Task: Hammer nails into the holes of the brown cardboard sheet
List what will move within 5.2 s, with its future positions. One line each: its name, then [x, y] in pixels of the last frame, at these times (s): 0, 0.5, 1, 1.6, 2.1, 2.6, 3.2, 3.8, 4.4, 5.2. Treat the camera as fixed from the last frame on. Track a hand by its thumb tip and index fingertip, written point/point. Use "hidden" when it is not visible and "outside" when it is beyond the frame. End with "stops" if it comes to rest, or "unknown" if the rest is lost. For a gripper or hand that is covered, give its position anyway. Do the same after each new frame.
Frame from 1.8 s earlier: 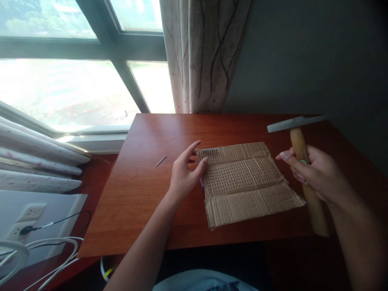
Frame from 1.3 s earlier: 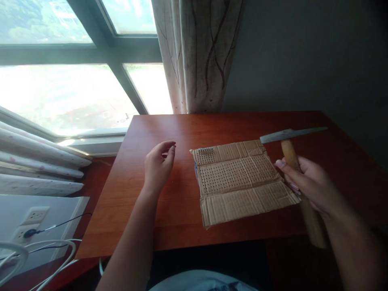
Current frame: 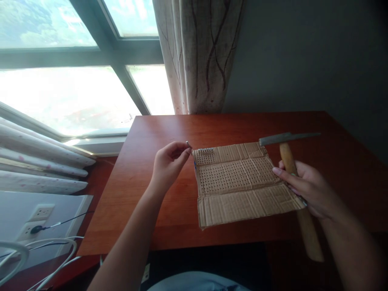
small metal nail: [189, 145] [194, 145] [186, 145] [183, 152] [185, 152] [185, 148] [194, 146] stops
right hand: [273, 169]/[279, 172] [272, 169]/[279, 173] [273, 172]/[278, 173] [272, 174]/[278, 176] [271, 176]/[278, 179] stops

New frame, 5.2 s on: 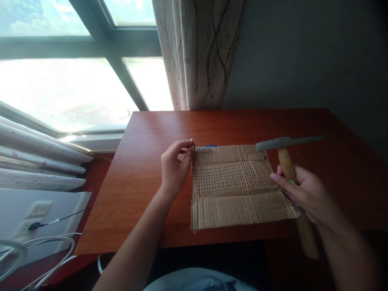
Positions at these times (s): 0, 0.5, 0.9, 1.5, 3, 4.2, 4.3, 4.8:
hammer with wooden handle: [293, 184] [293, 184] [305, 169] [240, 144] [241, 142] [236, 149] [238, 148] [254, 144]
left hand: [193, 148]/[194, 146] [194, 149]/[195, 148] [194, 149]/[196, 148] [193, 149]/[195, 148] [200, 159]/[196, 148] stops
right hand: [270, 173]/[278, 176] [269, 175]/[277, 177] [285, 157]/[287, 166] [215, 140]/[235, 149] [217, 138]/[236, 149] [213, 146]/[228, 155] [213, 146]/[228, 156] [231, 138]/[244, 149]

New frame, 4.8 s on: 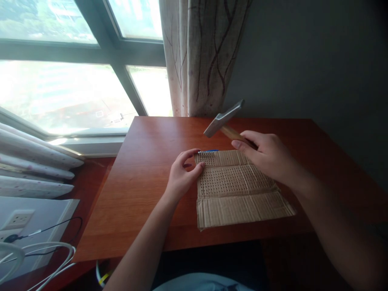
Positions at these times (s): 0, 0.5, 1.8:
hammer with wooden handle: [253, 149] [282, 175] [251, 146]
right hand: [234, 143]/[245, 153] [266, 161]/[268, 152] [256, 158]/[253, 150]

